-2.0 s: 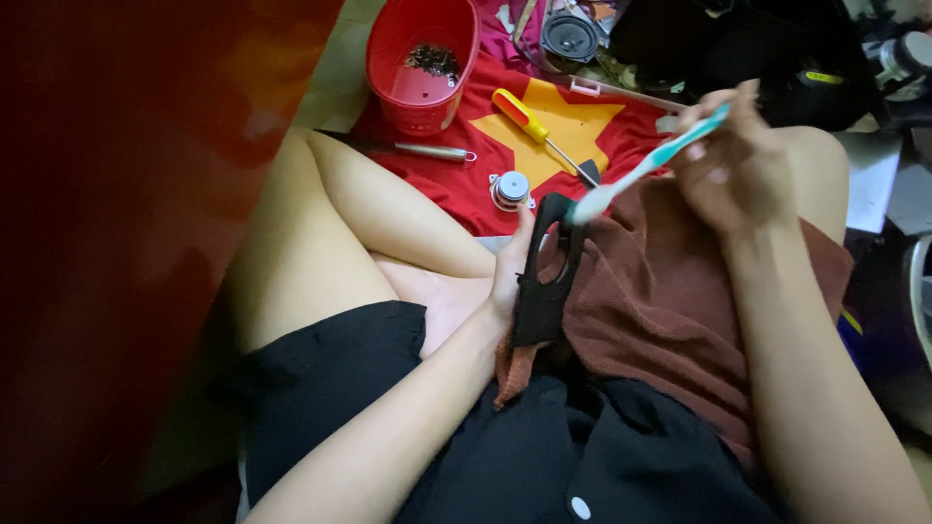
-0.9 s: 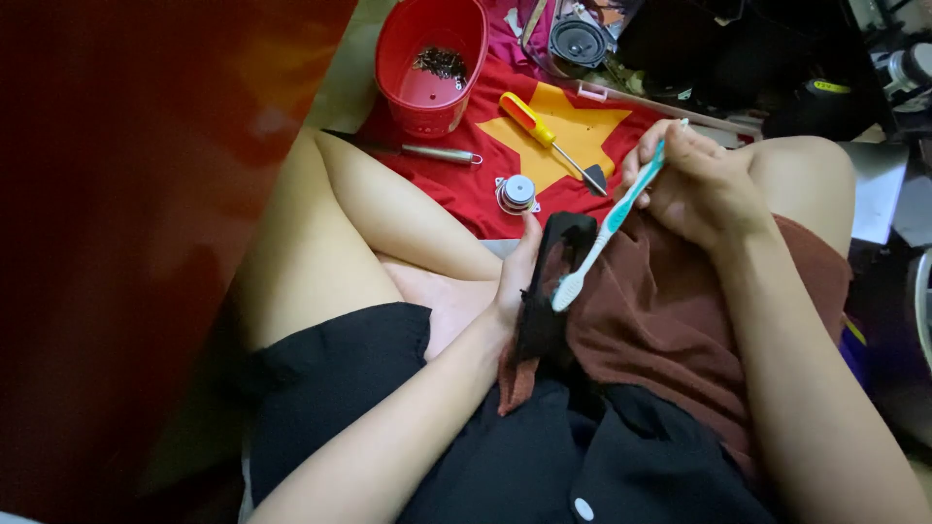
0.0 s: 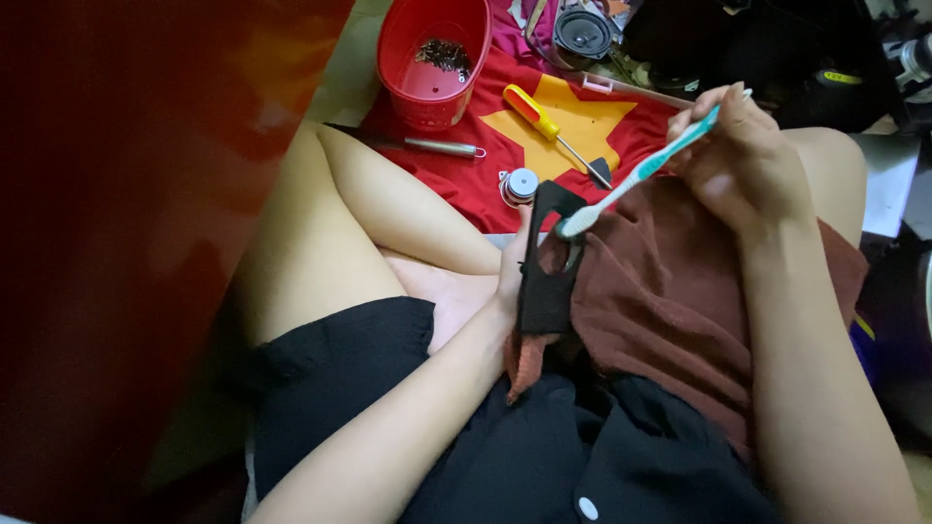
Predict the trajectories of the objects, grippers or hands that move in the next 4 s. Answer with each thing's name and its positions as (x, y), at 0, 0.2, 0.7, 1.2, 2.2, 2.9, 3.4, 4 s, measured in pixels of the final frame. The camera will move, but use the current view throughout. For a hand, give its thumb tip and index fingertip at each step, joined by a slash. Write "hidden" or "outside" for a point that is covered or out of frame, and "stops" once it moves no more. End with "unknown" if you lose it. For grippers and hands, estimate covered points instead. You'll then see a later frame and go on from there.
teal and white toothbrush: (650, 166) (636, 188) (656, 151) (654, 172) (657, 195) (642, 206) (628, 227) (638, 220)
left hand: (524, 208)/(571, 213) (524, 207)/(574, 208) (535, 211)/(580, 204) (530, 207)/(596, 211) (541, 205)/(610, 220) (539, 199)/(601, 216) stops
right hand: (732, 95)/(698, 119) (718, 112)/(686, 133) (764, 92)/(723, 105) (746, 112)/(708, 113) (748, 111)/(705, 119) (712, 109)/(669, 121) (696, 140)/(655, 133) (704, 126)/(661, 129)

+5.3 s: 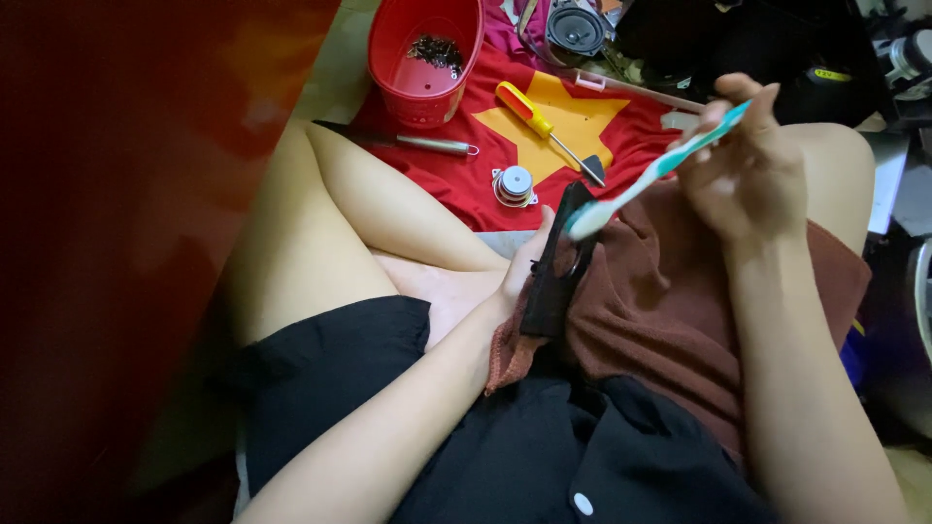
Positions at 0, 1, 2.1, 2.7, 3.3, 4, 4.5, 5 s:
teal and white toothbrush: (664, 164) (667, 134) (678, 197) (693, 210) (688, 232) (692, 218) outside outside
black plastic speaker frame: (559, 262) (563, 260) (603, 258) (620, 285) (623, 293) (637, 318) (644, 309) (626, 296)
brown towel: (658, 298) (657, 300) (675, 313) (687, 317) (696, 330) (702, 328) (732, 312) (737, 305)
left hand: (546, 209)/(587, 228) (549, 209)/(598, 227) (537, 203)/(578, 222) (578, 225)/(564, 239) (579, 227)/(565, 237) (601, 315)/(595, 248) (574, 277)/(597, 244) (575, 211)/(593, 199)
right hand: (769, 100)/(726, 90) (784, 97)/(754, 90) (769, 102)/(731, 107) (773, 107)/(730, 115) (755, 124)/(713, 135) (776, 117)/(731, 121) outside outside

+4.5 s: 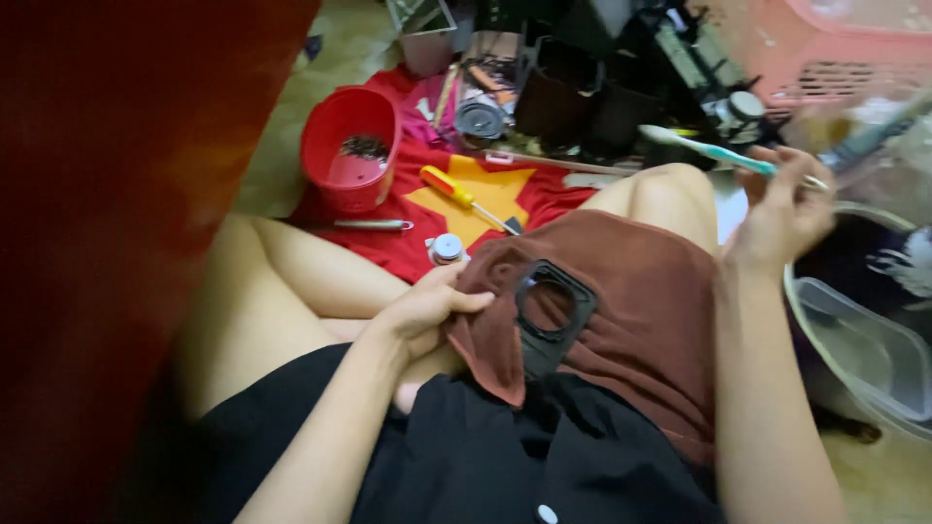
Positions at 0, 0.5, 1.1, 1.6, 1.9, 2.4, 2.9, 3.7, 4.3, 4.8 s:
teal and white toothbrush: (724, 154) (801, 226) (781, 268) (765, 302) (754, 323) stops
black plastic speaker frame: (548, 320) (533, 313) (544, 321) (522, 317) hidden hidden hidden hidden (458, 209) (473, 220)
brown towel: (612, 309) (617, 305) (623, 304) (608, 311) (570, 299) (555, 284) (559, 283) (500, 252) (468, 290) (465, 283)
left hand: (486, 302)/(502, 273) (477, 247)/(494, 238) (507, 288)/(511, 285) (503, 281)/(489, 279) (481, 286)/(479, 267) (474, 281)/(477, 260) (487, 303)/(483, 298) (489, 285)/(482, 304) (424, 233)/(482, 217) (446, 265)/(461, 244)
right hand: (797, 158)/(785, 155) (822, 219)/(818, 208) (801, 270)/(801, 264) (687, 232)/(693, 248) (451, 261)/(447, 263) (485, 201)/(488, 239) (469, 213)/(483, 235) (546, 209)/(541, 226) (475, 270)/(474, 190) (478, 245)/(492, 232)

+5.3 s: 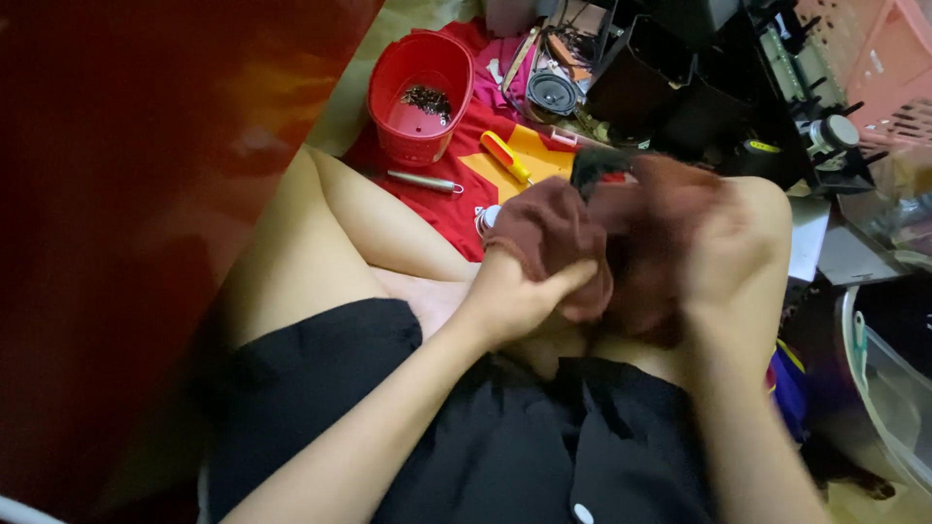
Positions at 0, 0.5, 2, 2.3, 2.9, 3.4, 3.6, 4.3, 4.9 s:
black plastic speaker frame: (600, 178) (591, 196) (559, 193) (548, 197) (511, 187) (537, 181) (532, 178) (525, 174) (530, 168)
brown towel: (597, 240) (580, 284) (543, 295) (523, 269) (507, 255) (523, 256) stops
left hand: (595, 275)/(583, 232) (567, 280)/(564, 264) (550, 283)/(538, 231) (546, 276)/(537, 250) (505, 260)/(489, 230) (508, 259)/(493, 231) (507, 262)/(491, 235) (503, 249)/(493, 226) (515, 250)/(507, 228)
right hand: (734, 192)/(709, 210) (572, 227)/(572, 237) (603, 220)/(629, 256) (549, 215)/(560, 215) (504, 247)/(531, 202) (546, 232)/(546, 226) (544, 229)/(540, 218) (543, 236)/(543, 210) (526, 228)/(539, 204)

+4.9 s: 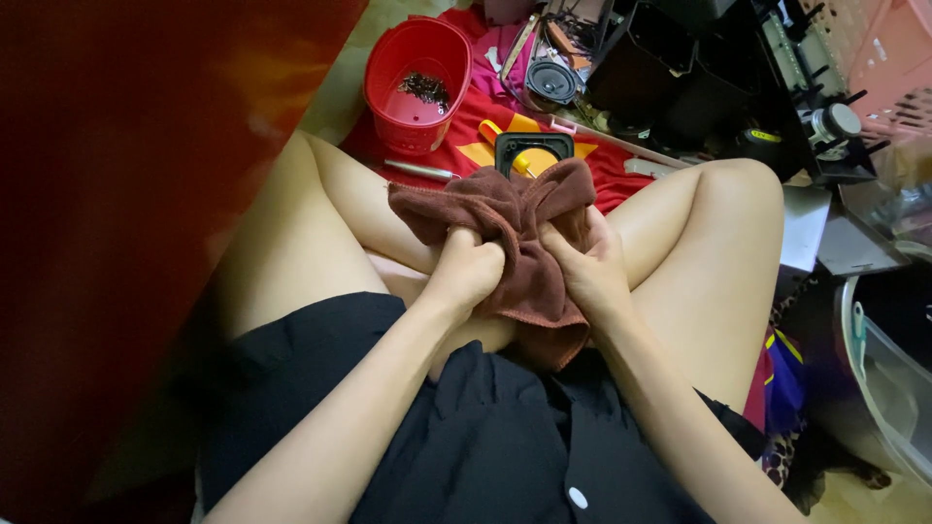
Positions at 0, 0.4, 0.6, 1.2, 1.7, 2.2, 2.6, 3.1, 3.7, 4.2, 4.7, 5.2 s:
black plastic speaker frame: (533, 160) (532, 166) (514, 154) (531, 220) (570, 190) (570, 201) (618, 261) (686, 250) (626, 243) (628, 272) (629, 334) (629, 334)
brown towel: (520, 245) (519, 245) (517, 248) (567, 305) (603, 246) (708, 272) (658, 319) (639, 312) (638, 308) (621, 322) (648, 333) (648, 333)
small piece of sandpaper: hidden hidden hidden (560, 201) (560, 201) (560, 201) (560, 201) (560, 201) (560, 201) (560, 201) (560, 201) (577, 177)
left hand: (517, 242)/(509, 221) (527, 236)/(521, 216) (533, 238)/(529, 219) (513, 235)/(509, 219) (472, 195)/(486, 194) (492, 205)/(515, 206) (549, 233)/(573, 236) (531, 254)/(526, 227) (544, 273)/(554, 228) (525, 321)/(507, 332) (506, 270)/(496, 264) (495, 240)/(495, 230)
right hand: (528, 221)/(541, 196) (531, 218)/(543, 216) (539, 225)/(550, 241) (603, 268)/(617, 306) (771, 232)/(723, 242) (924, 254)/(894, 227) (750, 269)/(759, 266) (746, 242)/(744, 242) (642, 228)/(667, 218) (661, 245)/(648, 242) (569, 202)/(561, 185) (588, 172)/(583, 167)

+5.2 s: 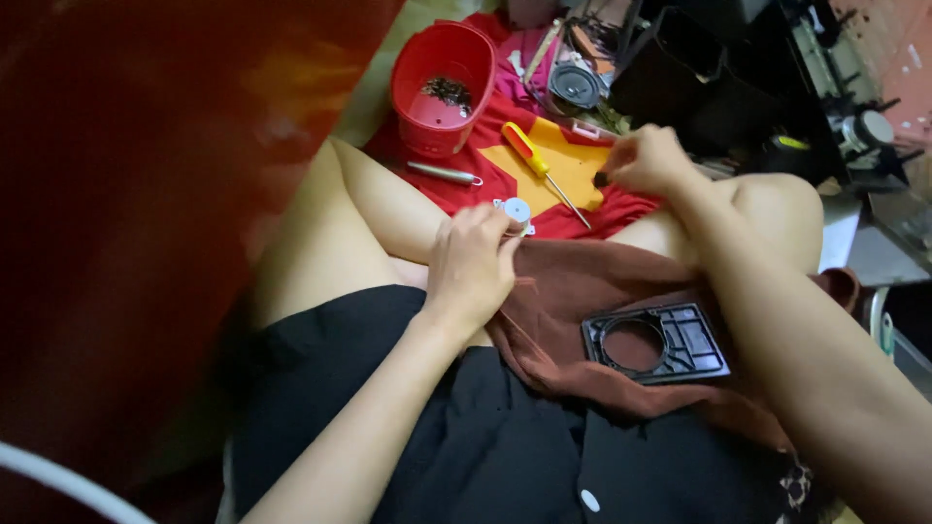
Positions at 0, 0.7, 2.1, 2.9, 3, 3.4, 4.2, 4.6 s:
black plastic speaker frame: (655, 344) (673, 265) (612, 276) (615, 276) (618, 276) (621, 274) (670, 250) (744, 181)
small piece of sandpaper: (601, 179) (733, 173) (636, 241) (641, 250) (654, 240) (656, 249) (733, 219) (834, 171)
left hand: (518, 243)/(518, 232) (659, 318)/(642, 252) (609, 341)/(583, 235) (607, 341)/(586, 243) (608, 341)/(587, 243) (611, 337)/(587, 241) (664, 301)/(641, 217) (723, 228)/(722, 132)
right hand: (612, 174)/(608, 169) (765, 162)/(744, 177) (636, 237)/(646, 219) (631, 243)/(643, 223) (642, 240)/(658, 223) (652, 246)/(664, 235) (737, 223)/(744, 214) (838, 179)/(841, 179)

